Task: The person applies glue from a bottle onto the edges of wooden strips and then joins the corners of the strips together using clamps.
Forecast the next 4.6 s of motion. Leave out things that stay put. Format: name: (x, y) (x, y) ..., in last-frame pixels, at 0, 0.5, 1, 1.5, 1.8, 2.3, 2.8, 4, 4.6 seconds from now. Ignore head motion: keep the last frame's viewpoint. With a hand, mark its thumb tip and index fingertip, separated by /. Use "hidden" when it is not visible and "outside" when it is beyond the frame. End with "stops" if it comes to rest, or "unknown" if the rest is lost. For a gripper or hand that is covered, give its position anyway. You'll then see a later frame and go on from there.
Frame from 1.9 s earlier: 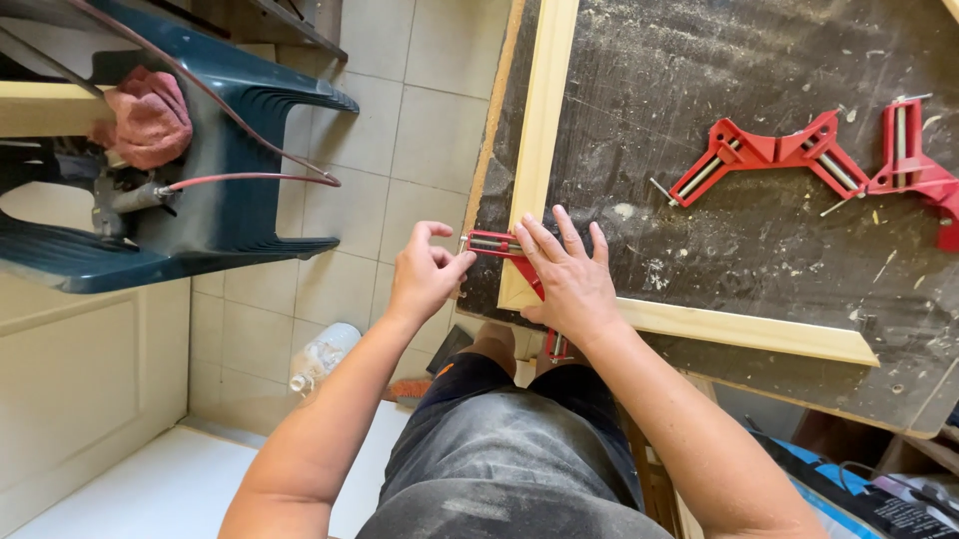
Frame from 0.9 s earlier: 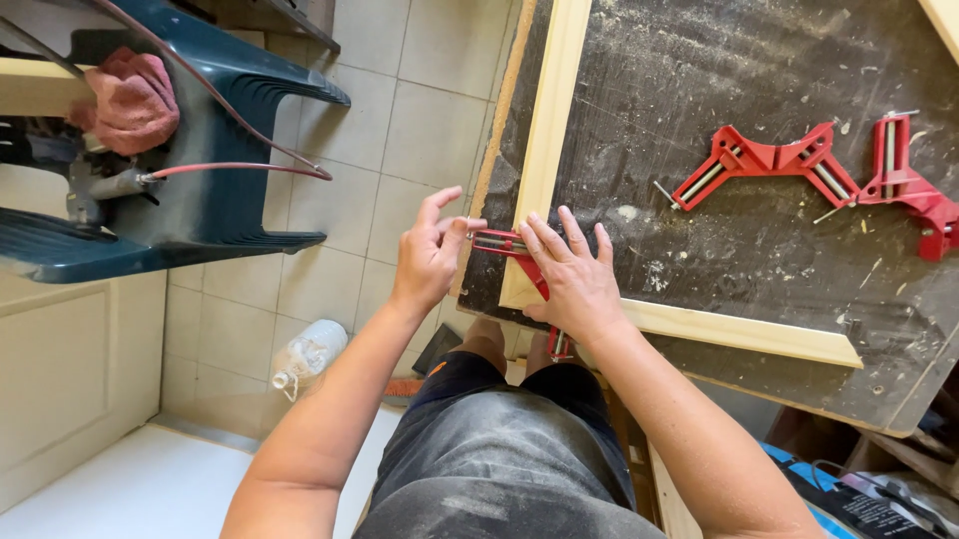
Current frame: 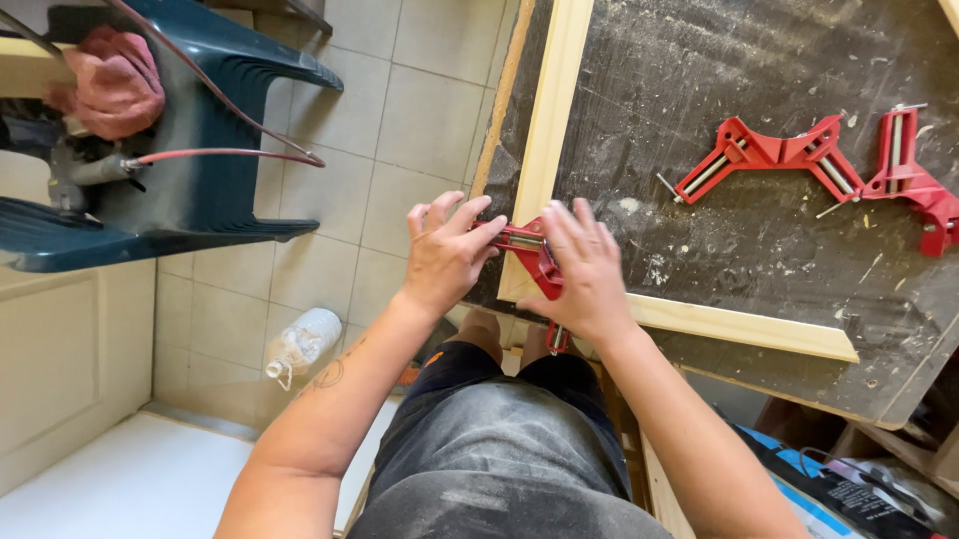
short wooden strip: (686, 319) (679, 317) (679, 316) (702, 320) (724, 325) (728, 319) (728, 321) (729, 319) (747, 324)
left hand: (496, 251)/(504, 223) (499, 247)/(508, 222) (502, 244)/(508, 218) (557, 366)/(538, 336) (571, 347)/(563, 354) (570, 350)/(579, 367) (549, 340)/(551, 341) (535, 331)/(524, 335) (512, 246)/(509, 223)
right hand: (529, 311)/(545, 220) (578, 313)/(581, 278) (578, 316)/(577, 276) (587, 314)/(562, 285) (591, 314)/(561, 289) (594, 314)/(562, 290) (594, 315)/(561, 290) (591, 325)/(565, 280) (584, 315)/(561, 279)

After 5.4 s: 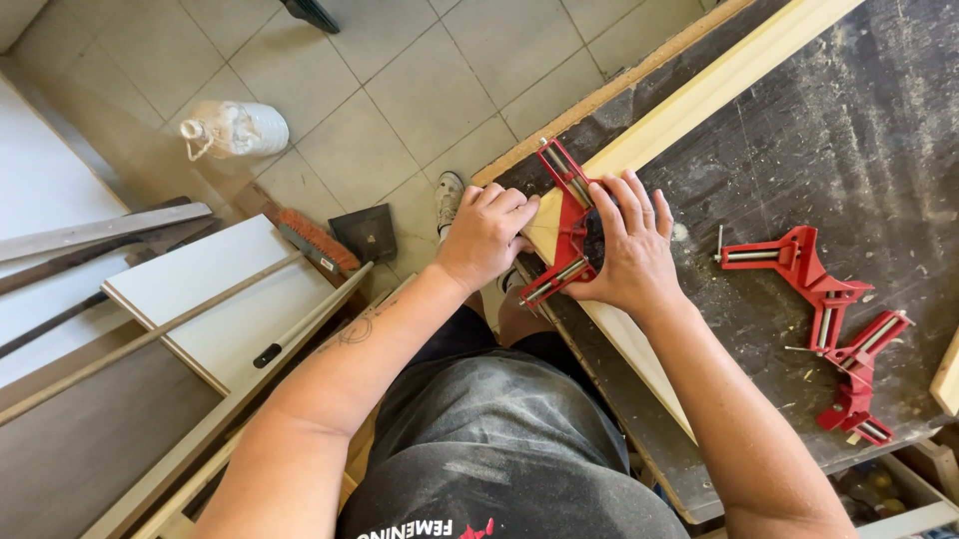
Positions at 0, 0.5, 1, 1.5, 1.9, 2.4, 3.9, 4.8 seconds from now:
long wooden strip: (683, 111) (695, 100) (704, 92) (695, 95) (698, 93) (710, 89) (684, 109) (689, 107)
short wooden strip: (625, 335) (604, 333) (543, 245) (542, 247) (543, 245) (540, 237) (657, 366) (655, 367)
left hand: (532, 254)/(537, 205) (533, 252)/(534, 208) (528, 238)/(521, 216) (522, 223)/(517, 234) (525, 222)/(518, 224) (543, 168)/(563, 150) (564, 154)/(569, 140) (550, 171)/(541, 149)
right hand: (564, 296)/(590, 187) (540, 275)/(551, 198) (536, 251)/(546, 206) (533, 260)/(545, 205) stops

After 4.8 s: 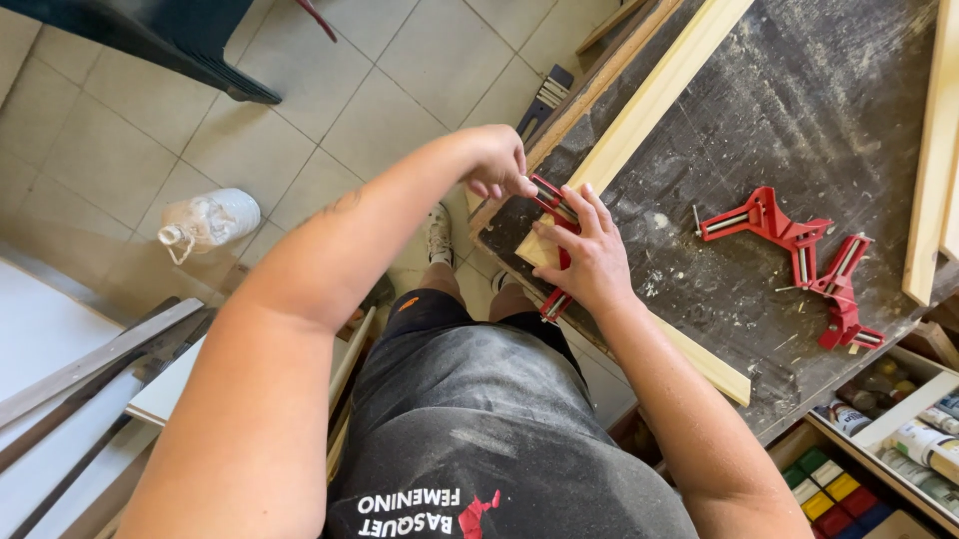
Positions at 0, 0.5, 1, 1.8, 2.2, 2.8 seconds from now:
red corner clamp: (565, 243) (566, 246) (567, 244) (563, 242) (543, 227) (525, 205)
long wooden strip: (640, 118) (634, 128) (628, 131) (642, 119) (606, 103) (602, 79)
short wooden strip: (674, 343) (674, 343) (682, 347) (547, 263) (524, 247) (504, 223)
left hand: (536, 200)/(522, 181) (522, 200)/(530, 176) (517, 184)/(519, 180) (539, 258)/(536, 253) (515, 237)/(515, 240) (492, 206)/(497, 214)
right hand: (536, 275)/(535, 228) (537, 276)/(537, 229) (535, 275)/(536, 228) (543, 271)/(536, 226) (520, 253)/(515, 212) (497, 229)/(498, 185)

